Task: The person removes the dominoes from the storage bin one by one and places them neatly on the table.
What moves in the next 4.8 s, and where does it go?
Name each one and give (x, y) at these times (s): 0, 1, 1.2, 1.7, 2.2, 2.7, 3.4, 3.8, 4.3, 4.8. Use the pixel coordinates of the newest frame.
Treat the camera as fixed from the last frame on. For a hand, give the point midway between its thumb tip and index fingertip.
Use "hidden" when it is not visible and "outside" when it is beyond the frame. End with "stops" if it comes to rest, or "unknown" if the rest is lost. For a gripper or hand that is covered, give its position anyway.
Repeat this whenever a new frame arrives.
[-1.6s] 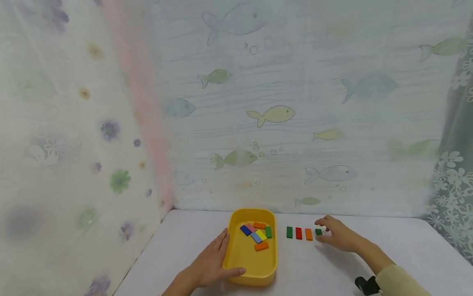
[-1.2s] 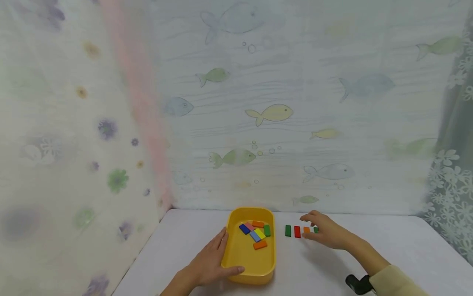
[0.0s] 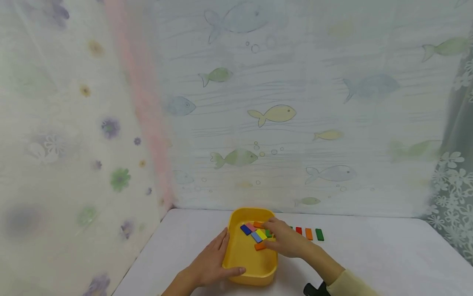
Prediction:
orange domino: (260, 246) (246, 250) (243, 250) (242, 250) (241, 250) (241, 248) (239, 241) (247, 231) (271, 228) (294, 228)
right hand: (255, 237) (244, 252) (238, 253) (238, 249) (236, 250) (237, 250) (234, 243) (243, 232) (265, 230) (289, 229)

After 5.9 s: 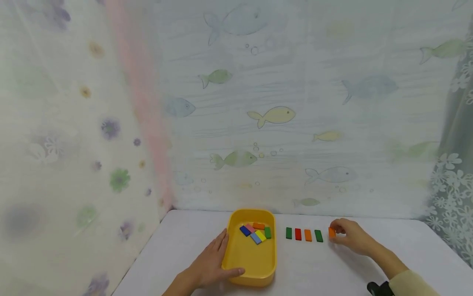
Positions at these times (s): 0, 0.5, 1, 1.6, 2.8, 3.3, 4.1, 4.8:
right hand: (327, 234) (326, 237) (326, 236) (314, 234) (256, 245) (248, 244) (246, 240) (247, 240)

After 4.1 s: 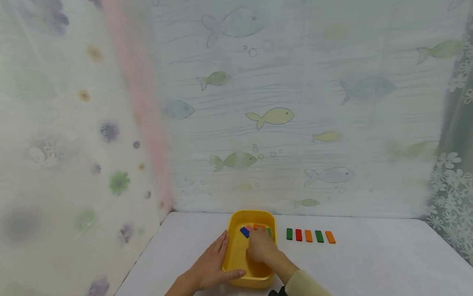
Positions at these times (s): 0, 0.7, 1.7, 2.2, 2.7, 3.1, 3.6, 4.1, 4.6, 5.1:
light blue domino: (253, 239) (250, 239) (247, 250) (243, 254) (240, 254) (238, 255) (238, 246) (252, 239) (270, 236) (286, 239)
right hand: (246, 242) (247, 241) (242, 250) (240, 257) (237, 255) (234, 257) (235, 247) (248, 240) (267, 238) (282, 241)

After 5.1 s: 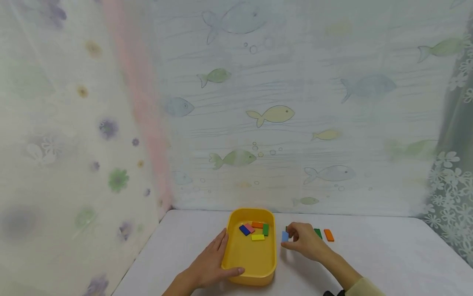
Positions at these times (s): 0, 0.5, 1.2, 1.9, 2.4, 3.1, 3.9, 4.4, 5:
light blue domino: (285, 237) (291, 243) (289, 246) stops
green domino: (265, 229) (265, 229) (265, 229) (265, 229) (265, 229) (257, 232) (250, 234) (245, 243) (242, 246)
right hand: (281, 239) (286, 247) (285, 248) (287, 244) (272, 239) (247, 234) (244, 235) (241, 242) (239, 248)

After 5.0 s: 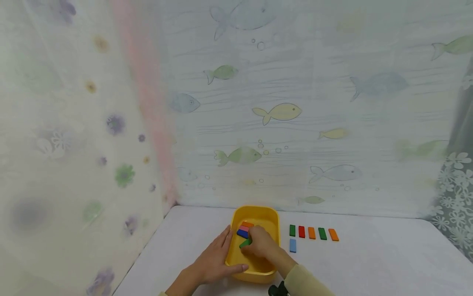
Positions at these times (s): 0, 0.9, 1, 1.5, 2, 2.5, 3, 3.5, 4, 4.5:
green domino: (245, 243) (244, 241) (245, 241) (262, 236) (284, 236) (300, 240) (304, 247) stops
right hand: (243, 245) (240, 244) (241, 243) (257, 238) (280, 238) (296, 242) (300, 249) (299, 248) (298, 247) (300, 242)

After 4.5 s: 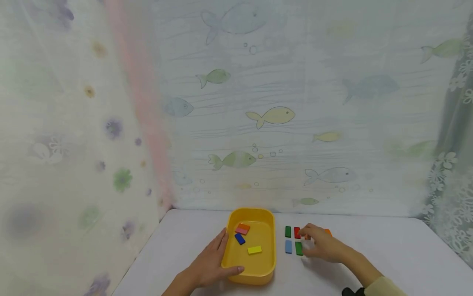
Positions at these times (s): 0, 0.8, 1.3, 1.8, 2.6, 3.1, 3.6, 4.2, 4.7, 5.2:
dark blue domino: (240, 238) (240, 238) (240, 238) (240, 238) (241, 242) (240, 244) (240, 247) (239, 247) (241, 239) (252, 236)
right hand: (297, 245) (266, 242) (248, 244) (239, 243) (236, 243) (236, 243) (235, 248) (233, 250) (235, 242) (246, 237)

